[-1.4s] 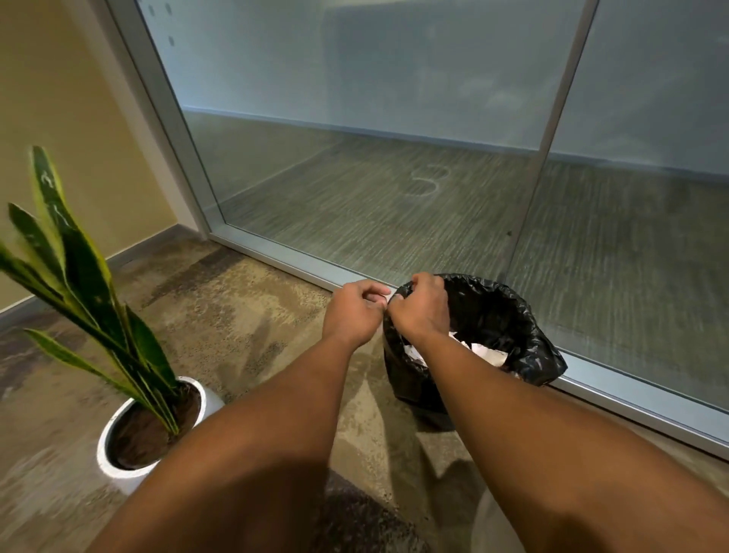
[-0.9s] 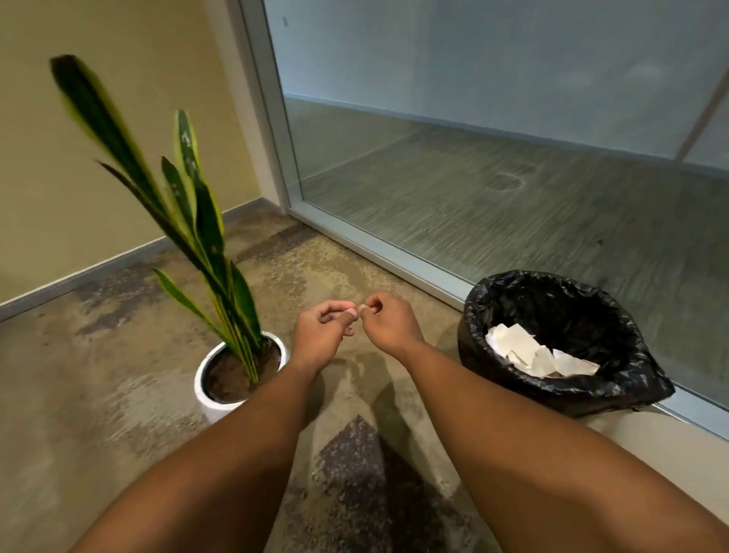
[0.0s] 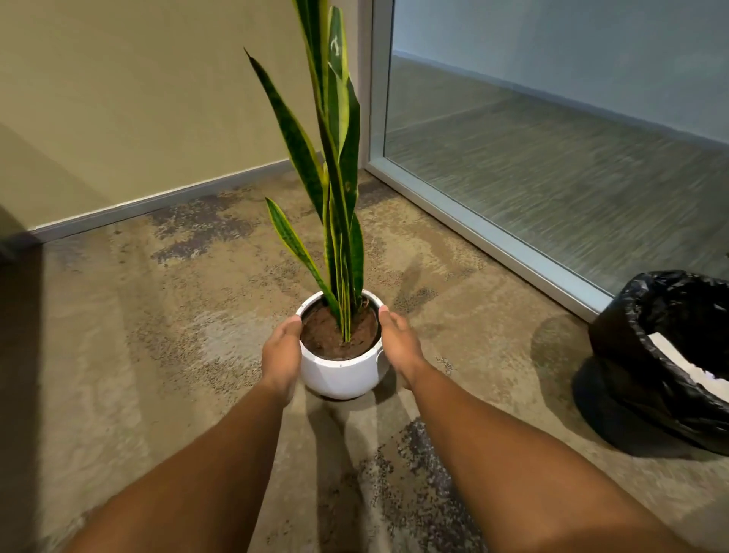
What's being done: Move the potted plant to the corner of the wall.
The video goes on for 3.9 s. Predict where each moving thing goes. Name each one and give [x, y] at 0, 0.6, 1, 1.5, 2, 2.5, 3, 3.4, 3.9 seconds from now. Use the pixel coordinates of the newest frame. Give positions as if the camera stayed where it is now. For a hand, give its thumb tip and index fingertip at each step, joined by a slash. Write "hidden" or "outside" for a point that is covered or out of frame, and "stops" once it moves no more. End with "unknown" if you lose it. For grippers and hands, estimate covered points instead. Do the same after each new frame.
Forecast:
snake plant in white pot: [342, 337] [343, 338] [342, 336] [339, 294] [331, 45] outside outside outside outside
left hand: [299, 320]/[296, 316] [303, 312]/[324, 322] [302, 315]/[334, 321] [293, 274]/[325, 282] outside/[301, 27] outside outside outside outside
right hand: [381, 306]/[383, 312] [375, 306]/[367, 317] [376, 309]/[361, 320] [373, 266]/[362, 280] outside/[369, 82] outside outside outside outside

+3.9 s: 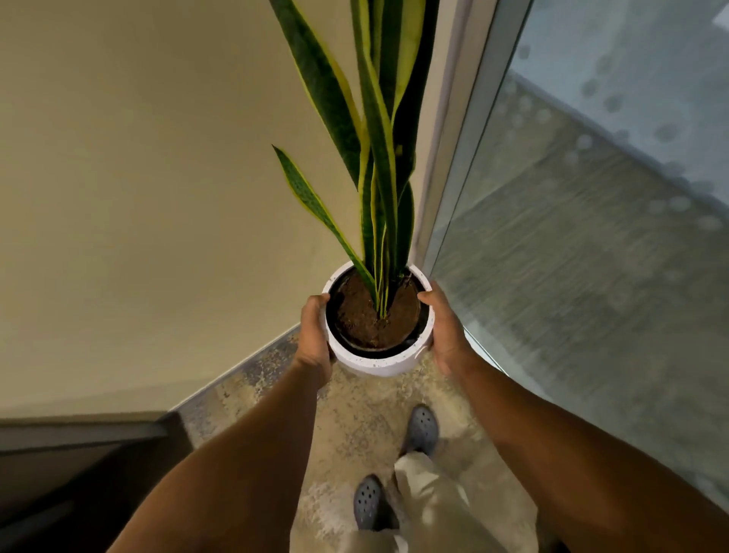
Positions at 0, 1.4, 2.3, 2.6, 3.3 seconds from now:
snake plant in white pot: [378, 315] [380, 305] [380, 296] stops
left hand: [331, 300]/[359, 309] [361, 296]/[367, 297] [362, 287]/[370, 288] [363, 285]/[369, 286] [361, 296]/[364, 297]
right hand: [418, 297]/[406, 287] [394, 295]/[391, 294] [398, 289]/[391, 289] [395, 285]/[390, 287] [402, 295]/[395, 296]

